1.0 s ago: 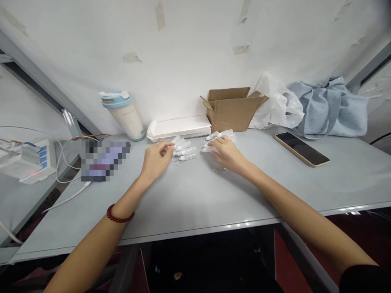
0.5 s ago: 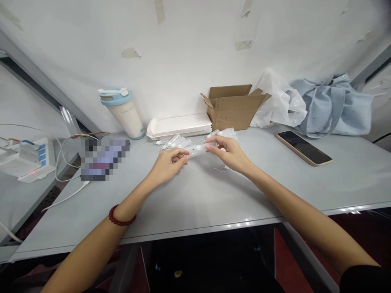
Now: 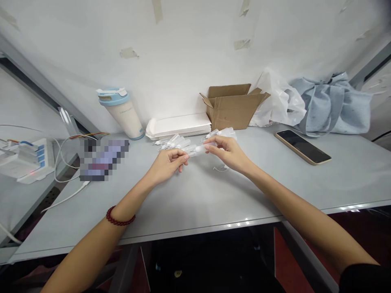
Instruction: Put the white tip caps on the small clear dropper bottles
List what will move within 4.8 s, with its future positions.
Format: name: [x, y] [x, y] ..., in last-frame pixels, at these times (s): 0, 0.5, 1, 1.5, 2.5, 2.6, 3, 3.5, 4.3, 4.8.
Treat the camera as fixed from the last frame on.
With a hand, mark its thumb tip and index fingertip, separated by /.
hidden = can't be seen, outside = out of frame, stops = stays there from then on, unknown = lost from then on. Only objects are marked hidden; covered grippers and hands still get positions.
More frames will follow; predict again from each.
small clear dropper bottle: [200, 149] [200, 151] [200, 151] [199, 154] [198, 155] [198, 156] [198, 155] [199, 154] [199, 155] [173, 134]
left hand: [191, 156]/[188, 162] [192, 154]/[188, 162] [193, 154]/[188, 162] [193, 157]/[189, 163] [193, 158]/[189, 166] [193, 159]/[189, 166] [191, 158]/[189, 166] [191, 158]/[189, 164] [192, 158]/[187, 166] [165, 139]/[164, 144]
right hand: [206, 146]/[203, 148] [204, 147]/[202, 150] [204, 148]/[203, 153] [201, 153]/[199, 155] [200, 153]/[198, 156] [200, 154]/[198, 157] [200, 154]/[198, 158] [201, 152]/[199, 158] [201, 152]/[200, 159] [207, 147]/[204, 143]

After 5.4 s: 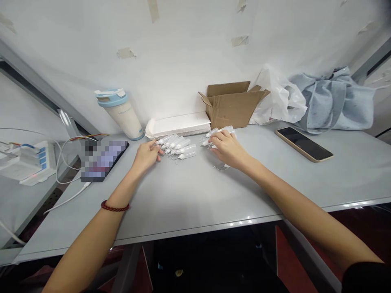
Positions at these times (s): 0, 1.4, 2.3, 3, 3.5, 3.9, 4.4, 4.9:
small clear dropper bottle: hidden [205, 144] [205, 147] [205, 150] [205, 150] [203, 150] [201, 153] [199, 154]
left hand: [160, 147]/[161, 141] [192, 157]/[191, 151] [196, 165]/[196, 160] [192, 156]/[193, 161] [192, 156]/[192, 161] [193, 156]/[191, 163] [192, 157]/[190, 166] [191, 157]/[188, 166]
right hand: [214, 147]/[209, 144] [207, 140]/[207, 148] [207, 141]/[207, 148] [205, 145]/[205, 150] [205, 145]/[206, 150] [203, 146]/[203, 151] [200, 150]/[200, 154] [199, 152]/[197, 155]

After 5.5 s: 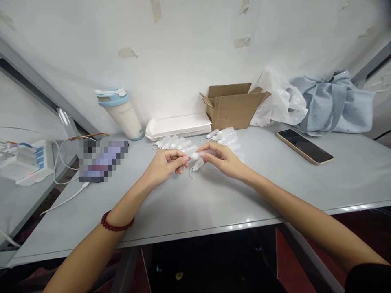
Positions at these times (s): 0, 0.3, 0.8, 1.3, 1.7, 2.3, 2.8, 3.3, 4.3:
small clear dropper bottle: [199, 155] [198, 157] [178, 137] [174, 142] hidden hidden hidden hidden hidden
small clear dropper bottle: [199, 164] [199, 164] [199, 164] [198, 163] [195, 152] [197, 152] [198, 153] [199, 153] [198, 157]
left hand: [191, 158]/[188, 165] [191, 159]/[189, 167] [168, 142]/[168, 146] [165, 145]/[167, 142] [185, 154]/[184, 163] [187, 155]/[185, 162] [188, 154]/[184, 163] [188, 155]/[185, 163] [191, 159]/[188, 166]
right hand: [200, 154]/[198, 156] [199, 155]/[198, 157] [202, 161]/[195, 154] [202, 165]/[195, 163] [203, 155]/[197, 151] [205, 154]/[198, 150] [204, 156]/[196, 152] [205, 156]/[196, 153] [207, 159]/[194, 156]

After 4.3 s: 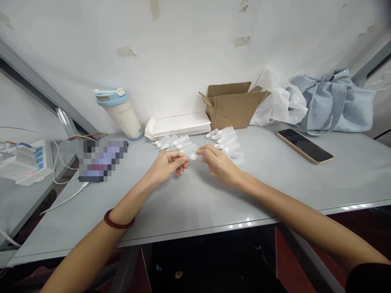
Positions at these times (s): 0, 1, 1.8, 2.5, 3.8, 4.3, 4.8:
small clear dropper bottle: [197, 156] [197, 156] [175, 137] stops
small clear dropper bottle: hidden hidden [221, 145] [217, 141] [205, 150] stops
left hand: [190, 158]/[188, 166] [190, 158]/[186, 164] [163, 142]/[165, 141] [170, 144]/[171, 141] [192, 154]/[191, 158] stops
right hand: [206, 158]/[194, 156] [203, 158]/[193, 155] [220, 149]/[216, 146] [216, 143]/[212, 142] [203, 154]/[200, 150] stops

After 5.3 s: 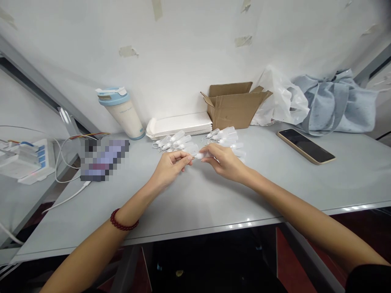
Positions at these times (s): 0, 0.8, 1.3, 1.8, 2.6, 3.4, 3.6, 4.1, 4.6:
small clear dropper bottle: [203, 155] [204, 153] [203, 157] [193, 148] [193, 162] stops
small clear dropper bottle: hidden hidden hidden hidden [229, 146] [232, 148] [226, 146] [210, 152] [208, 156]
left hand: [195, 157]/[193, 163] [193, 154]/[194, 159] [195, 159]/[193, 165] [184, 148]/[182, 153] [174, 149]/[176, 143] [175, 150]/[178, 144] [177, 151]/[180, 146] [195, 159]/[196, 163] [195, 158]/[195, 165]
right hand: [203, 158]/[200, 156] [203, 157]/[200, 155] [202, 160]/[200, 159] [210, 152]/[206, 148] [238, 147]/[227, 146] [232, 152]/[231, 151] [225, 149]/[225, 150] [208, 154]/[206, 156] [207, 158]/[204, 161]

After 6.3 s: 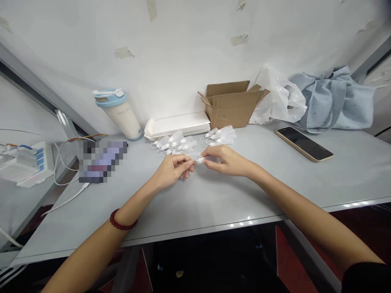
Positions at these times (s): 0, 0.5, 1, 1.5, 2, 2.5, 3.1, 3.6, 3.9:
small clear dropper bottle: [205, 160] [204, 161] [200, 154] [200, 156] [200, 159] [201, 158] [192, 152] stops
left hand: [195, 161]/[193, 171] [195, 163]/[193, 172] [190, 155]/[189, 162] [191, 156]/[188, 162] [191, 159]/[188, 167] [191, 159]/[189, 166] [185, 155]/[182, 159] [180, 156]/[178, 158] [176, 152]/[174, 154]
right hand: [205, 161]/[201, 163] [202, 163]/[198, 164] [203, 157]/[200, 156] [203, 159]/[199, 158] [203, 162]/[199, 160] [202, 162]/[198, 160] [212, 154]/[213, 153] [227, 171]/[228, 164] [232, 177]/[231, 172]

